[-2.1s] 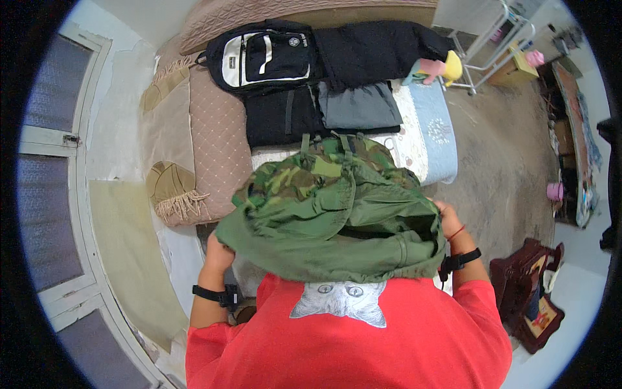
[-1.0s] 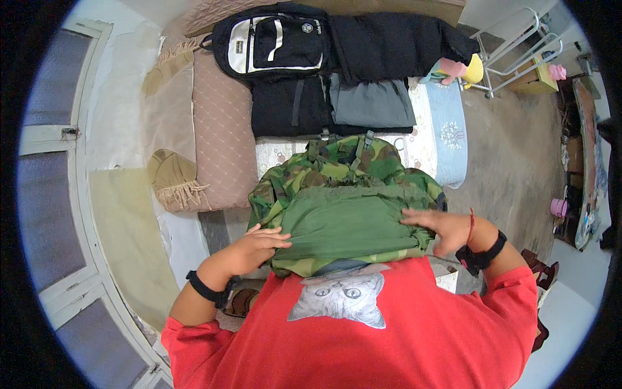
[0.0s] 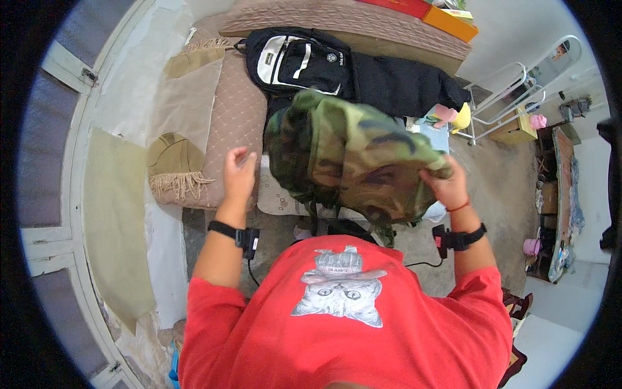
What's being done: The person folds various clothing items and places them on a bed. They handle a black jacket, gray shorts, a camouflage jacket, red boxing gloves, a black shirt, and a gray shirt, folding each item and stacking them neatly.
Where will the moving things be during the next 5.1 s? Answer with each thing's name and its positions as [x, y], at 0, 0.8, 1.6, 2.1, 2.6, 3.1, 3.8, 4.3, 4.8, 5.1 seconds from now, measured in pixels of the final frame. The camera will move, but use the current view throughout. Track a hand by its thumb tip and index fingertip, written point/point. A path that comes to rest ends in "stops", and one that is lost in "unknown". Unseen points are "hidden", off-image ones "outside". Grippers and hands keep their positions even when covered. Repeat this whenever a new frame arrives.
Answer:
camouflage backpack: [352, 160] [496, 66] [384, 81] [383, 77] [435, 65] [311, 44] [190, 107] [266, 40] [372, 78] [345, 69]
beige fringed cushion: [185, 119] [185, 119] [185, 119] [185, 119] [185, 119] [185, 119] [185, 119] [185, 119] [186, 114] [156, 123]
left hand: [256, 157]/[247, 150] [287, 164]/[286, 163] [333, 104]/[335, 109] [368, 89]/[365, 87] [416, 95]/[411, 83] [282, 149]/[279, 127] [212, 186]/[210, 180] [251, 129]/[245, 109] [189, 156]/[201, 160] [126, 192]/[132, 180]
right hand: [423, 174]/[431, 164] [549, 57]/[553, 55] [332, 117]/[333, 108] [430, 131]/[416, 139] [451, 135]/[436, 136] [412, 63]/[392, 58] [233, 72]/[231, 76] [378, 4]/[367, 10] [469, 14]/[461, 16] outside

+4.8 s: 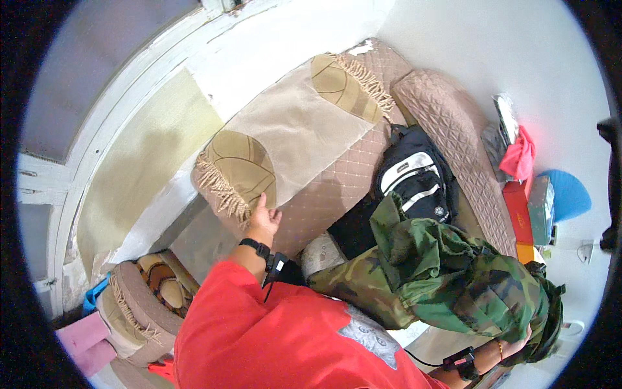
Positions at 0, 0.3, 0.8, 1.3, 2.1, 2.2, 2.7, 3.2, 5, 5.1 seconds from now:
camouflage backpack: [447, 282] [441, 271] [387, 161] [300, 143] [302, 142] [299, 145] [319, 121] [317, 113] [357, 162] [357, 162]
beige fringed cushion: [292, 136] [263, 162] [144, 336] [151, 329] [160, 307] [162, 313] [166, 306] [181, 233] [293, 105] [293, 105]
left hand: [261, 190]/[267, 196] [174, 221]/[188, 200] [117, 361]/[110, 345] [125, 350]/[125, 339] [137, 347]/[137, 334] [138, 343]/[139, 332] [140, 319]/[141, 309] [150, 276]/[142, 256] [269, 228]/[273, 237] [271, 229]/[274, 237]
right hand: [530, 325]/[528, 315] [533, 315]/[530, 303] [567, 167]/[562, 151] [361, 158]/[369, 159] [273, 232]/[285, 232] [266, 237]/[268, 237] [315, 157]/[317, 148] [283, 160]/[294, 135] [447, 92]/[462, 92] [438, 96]/[454, 94]

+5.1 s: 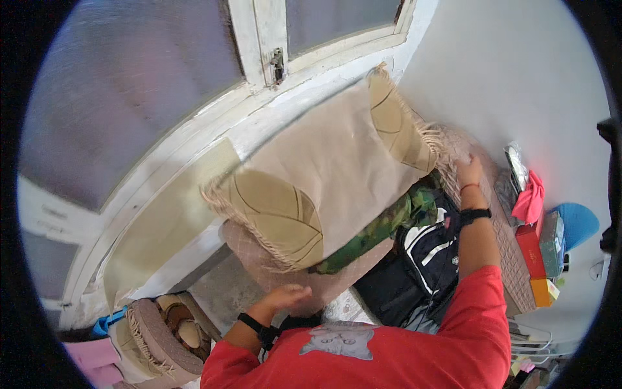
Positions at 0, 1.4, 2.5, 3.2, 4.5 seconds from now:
camouflage backpack: [384, 224] [388, 217] [355, 250] [355, 250] hidden
beige fringed cushion: [326, 170] [349, 169] [316, 187] [284, 237] hidden
left hand: [305, 286]/[306, 292] [270, 231]/[271, 235] [280, 233]/[282, 231] outside outside
right hand: [455, 156]/[469, 152] [414, 189]/[409, 187] [415, 182]/[425, 171] [334, 325]/[334, 320] outside

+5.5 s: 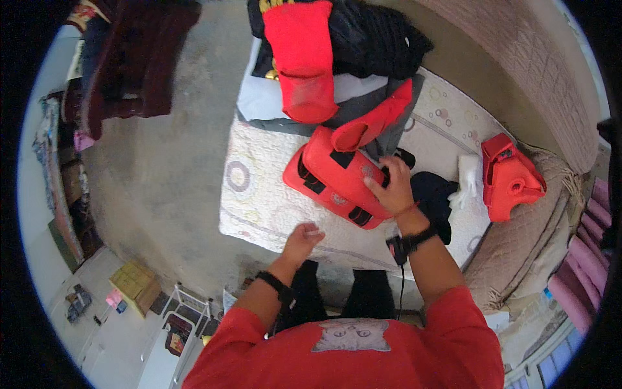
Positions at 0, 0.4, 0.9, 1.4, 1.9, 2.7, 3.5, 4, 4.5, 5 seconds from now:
red shin guard with black straps: [345, 170] [331, 179] [320, 176] [319, 176] [307, 179] [313, 198] [297, 246] [279, 266] [273, 263] [266, 263]
red shin guard with black straps: [326, 194] hidden hidden hidden hidden hidden hidden [331, 295] [325, 293] [311, 305]
red fabric foot guard: [374, 119] [351, 142] [365, 153] [336, 140] [284, 90] [354, 140] [354, 140] [354, 140] [354, 140] [365, 196]
red fabric foot guard: [303, 60] [303, 60] [303, 60] [303, 60] [303, 60] [360, 87] [417, 155] [415, 101] [408, 260] [383, 159]
left hand: [322, 234]/[314, 225] [316, 205]/[305, 195] [324, 206]/[306, 194] [337, 206]/[321, 188] [342, 202]/[312, 184] [302, 215]/[282, 194] [272, 260]/[272, 238] [256, 287]/[267, 264] [245, 279]/[259, 257] [236, 275]/[250, 250]
right hand: [366, 186]/[376, 163] [338, 216]/[355, 175] [340, 218]/[354, 173] [367, 144]/[361, 122] [325, 99]/[324, 83] [355, 130]/[357, 122] [439, 144]/[437, 140] [424, 123]/[423, 113] [428, 242]/[420, 238] [373, 171]/[386, 169]

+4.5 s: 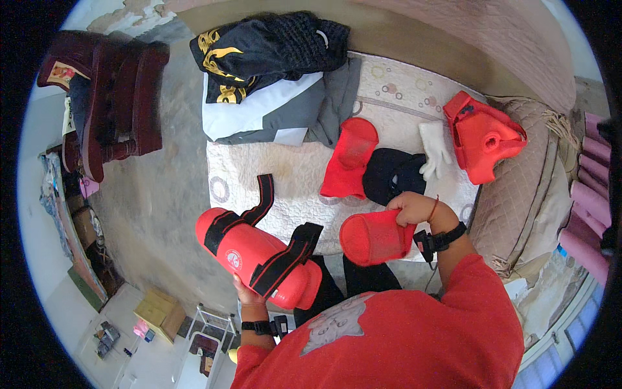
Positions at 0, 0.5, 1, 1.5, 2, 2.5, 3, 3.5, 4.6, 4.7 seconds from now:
red shin guard with black straps: [255, 258] [248, 258] [271, 265] outside outside [451, 379] [462, 354] [459, 357] stops
red shin guard with black straps: [309, 282] [295, 293] hidden hidden hidden hidden hidden hidden [459, 338] [459, 338]
red fabric foot guard: [350, 159] [328, 183] [388, 279] [381, 380] outside [432, 382] [449, 370] [445, 379] [453, 360] [457, 362]
red fabric foot guard: [377, 237] [348, 147] [413, 261] [400, 373] outside [435, 380] [452, 368] [447, 381] [456, 358] [460, 360]
left hand: [233, 275]/[247, 256] [223, 271]/[236, 250] [232, 258]/[251, 235] [415, 385]/[424, 362] outside/[438, 383] [455, 370]/[453, 363] [459, 347]/[462, 339] [457, 350]/[458, 343] [457, 336]/[453, 330] [455, 332]/[451, 327]
right hand: [399, 217]/[391, 215] [341, 160]/[355, 157] [398, 275]/[403, 252] [389, 375]/[400, 366] outside [428, 381]/[435, 374] [443, 373]/[448, 366] [441, 383]/[443, 378] [455, 359]/[451, 358] [459, 357]/[460, 359]

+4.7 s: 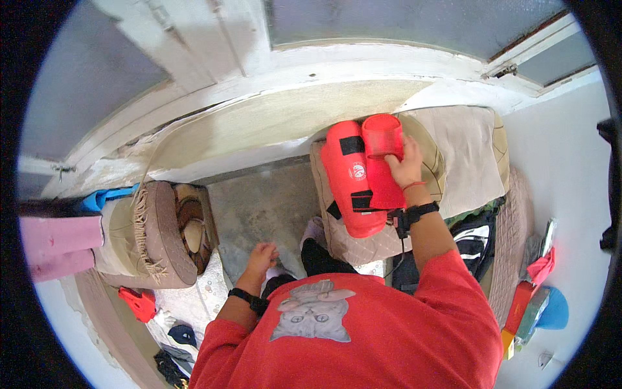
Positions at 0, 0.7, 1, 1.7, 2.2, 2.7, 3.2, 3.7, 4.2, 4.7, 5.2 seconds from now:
red fabric foot guard: [385, 159] hidden hidden hidden hidden hidden hidden hidden [406, 371] stops
black shorts with gold pattern: [171, 368] [171, 368] [171, 368] [158, 361] [187, 379] outside outside outside outside outside outside
left hand: [273, 244]/[274, 245] [237, 330]/[241, 327] [254, 374]/[259, 371] [262, 386]/[265, 382] outside outside outside outside outside outside outside
right hand: [384, 157]/[399, 139] [281, 241]/[275, 227] [175, 313]/[165, 309] [155, 344]/[146, 337] outside/[206, 388] outside outside outside outside outside outside

